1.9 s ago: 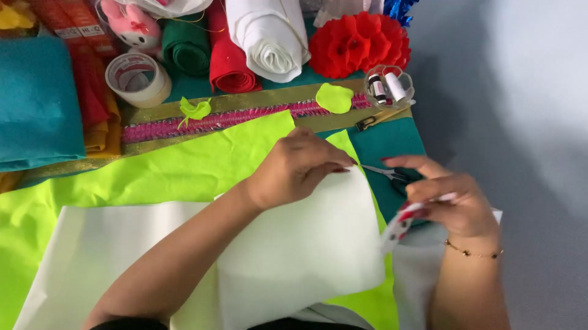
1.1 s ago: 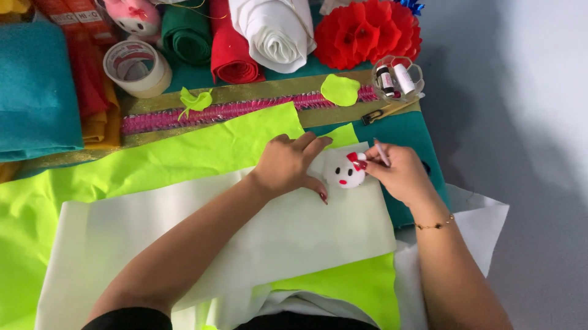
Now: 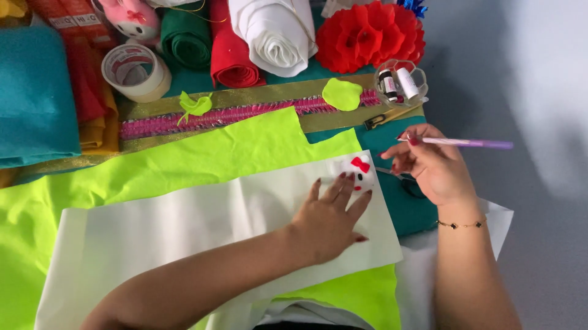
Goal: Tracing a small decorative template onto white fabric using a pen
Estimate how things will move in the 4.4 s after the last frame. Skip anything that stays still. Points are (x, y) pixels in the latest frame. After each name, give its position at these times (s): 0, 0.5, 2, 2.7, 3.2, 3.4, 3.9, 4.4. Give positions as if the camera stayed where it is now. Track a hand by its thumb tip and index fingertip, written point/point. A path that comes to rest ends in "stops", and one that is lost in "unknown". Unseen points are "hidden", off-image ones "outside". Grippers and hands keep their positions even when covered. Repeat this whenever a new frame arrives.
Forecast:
white cat-face template with red bow: (354, 173) (345, 178) (332, 193) (338, 192) stops
pink and purple pen: (456, 142) (383, 209) (416, 163) (374, 149) (384, 152) (380, 176) (375, 184) (375, 184)
folded white fabric: (225, 238) (217, 240) (207, 244) (207, 242) (207, 242) (207, 242) (207, 242) (206, 236)
left hand: (366, 237)/(368, 192) (299, 281)/(322, 231) (366, 246)/(351, 192) (358, 254)/(354, 195) (359, 256)/(357, 202) (335, 220)/(330, 200) (335, 220)/(334, 211) (273, 191)/(278, 176)
right hand: (412, 141)/(405, 142) (350, 199)/(352, 183) (375, 162)/(370, 159) (347, 165)/(347, 167) (349, 154)/(342, 155) (345, 181)/(345, 175) stops

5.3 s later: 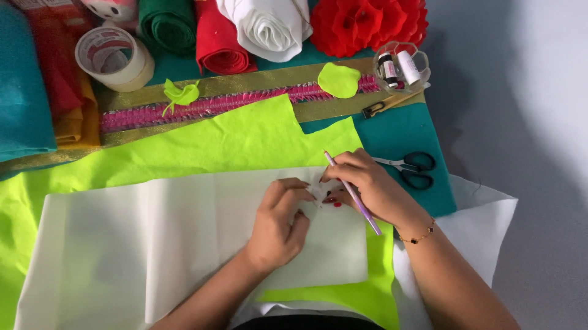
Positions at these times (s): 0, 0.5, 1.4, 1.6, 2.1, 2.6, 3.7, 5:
pink and purple pen: (353, 192) (423, 152) (396, 150) (393, 158) (402, 144) (381, 132) (382, 136) (384, 137)
left hand: (293, 210)/(311, 197) (324, 224)/(344, 189) (332, 233)/(343, 192) (328, 232)/(346, 189) (332, 233)/(353, 189) (333, 234)/(352, 190) (340, 234)/(354, 185) (345, 229)/(354, 185)
right hand: (329, 194)/(325, 180) (384, 135)/(375, 127) (358, 155)/(351, 154) (357, 155)/(346, 154) (364, 149)/(358, 150) (356, 148)/(352, 153) (357, 153)/(351, 156) (361, 152)/(356, 155)

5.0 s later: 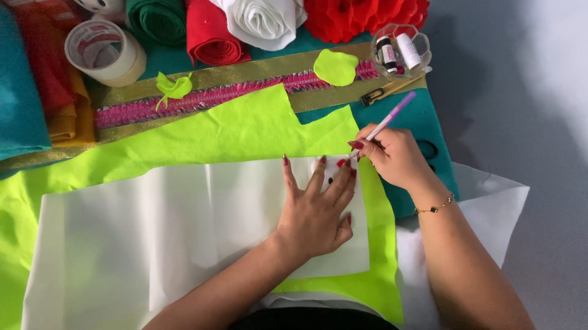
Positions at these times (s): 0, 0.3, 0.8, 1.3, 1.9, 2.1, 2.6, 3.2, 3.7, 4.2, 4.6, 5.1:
pink and purple pen: (382, 125) (386, 125) (391, 129) (433, 115) (383, 149) (387, 145) (433, 127) (376, 147) (421, 281) (432, 289) (433, 285) (434, 279)
left hand: (343, 220)/(352, 175) (343, 220)/(353, 175) (343, 220)/(353, 175) (346, 220)/(353, 172) (349, 220)/(349, 172) (349, 219)/(349, 172) (350, 224)/(349, 173) (352, 228)/(346, 174) (272, 193)/(364, 166) (281, 193)/(380, 176) (279, 188)/(379, 173) (281, 188)/(379, 175)
right hand: (359, 141)/(354, 144) (362, 142)/(358, 144) (364, 145)/(359, 149) (396, 120)/(384, 125) (372, 140)/(366, 155) (371, 142)/(366, 159) (412, 127)/(379, 143) (353, 166)/(348, 185) (360, 297)/(338, 284) (354, 299)/(338, 285) (353, 290)/(340, 276) (355, 287)/(340, 276)

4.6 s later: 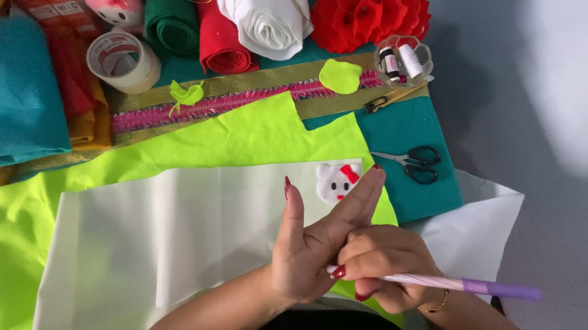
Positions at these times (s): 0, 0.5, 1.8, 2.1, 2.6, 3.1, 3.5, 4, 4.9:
pink and purple pen: (435, 282) (435, 278) (414, 267) (412, 266) (417, 281) (412, 292) (523, 193) (496, 157) (410, 138)
left hand: (288, 189)/(382, 177) (290, 189)/(383, 179) (278, 177)/(357, 160) (277, 177)/(357, 159) (278, 180)/(360, 163) (279, 181)/(360, 163) (370, 247)/(360, 176) (365, 229)/(355, 181) (368, 236)/(364, 189)
right hand: (358, 287)/(345, 275) (360, 284)/(345, 275) (345, 272)/(336, 265) (341, 265)/(334, 254) (341, 272)/(336, 259) (332, 279)/(333, 271) (487, 192)/(483, 186) (440, 153)/(431, 151) (374, 149)/(369, 154)

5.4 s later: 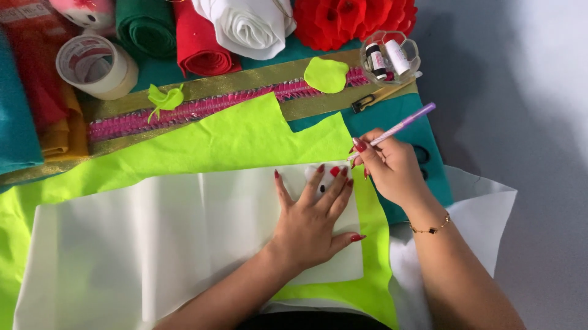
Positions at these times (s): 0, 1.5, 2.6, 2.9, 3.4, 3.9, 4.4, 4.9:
pink and purple pen: (392, 131) (366, 131) (380, 132) (382, 134) (385, 140) (411, 141) (397, 155) (390, 171)
right hand: (359, 147)/(356, 151) (345, 148)/(343, 152) (355, 149)/(352, 152) (358, 150)/(354, 154) (358, 153)/(356, 157) (372, 150)/(368, 155) (364, 157)/(361, 162) (359, 168)/(357, 171)

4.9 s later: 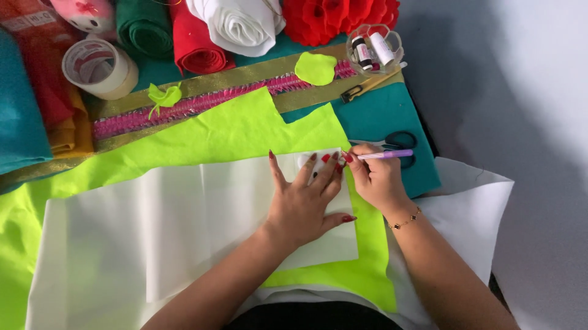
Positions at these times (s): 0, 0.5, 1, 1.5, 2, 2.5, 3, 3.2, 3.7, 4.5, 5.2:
pink and purple pen: (379, 155) (381, 155) (379, 156) (378, 155) (379, 155) (379, 156) (378, 156) (379, 162) (378, 174) (373, 187) (437, 184)
left hand: (352, 216)/(342, 172) (352, 216)/(341, 173) (351, 216)/(341, 173) (348, 221)/(338, 172) (349, 220)/(336, 175) (349, 220)/(335, 176) (349, 219)/(334, 178) (350, 222)/(335, 177) (343, 229)/(339, 174) stops
right hand: (349, 154)/(348, 157) (353, 152)/(351, 157) (349, 156)/(348, 161) (350, 157)/(350, 163) (350, 158)/(349, 163) (349, 160)/(348, 165) (352, 164)/(351, 169) (351, 167)/(350, 171) (351, 177)/(350, 178) (345, 186)/(343, 189) (400, 181)/(392, 169)

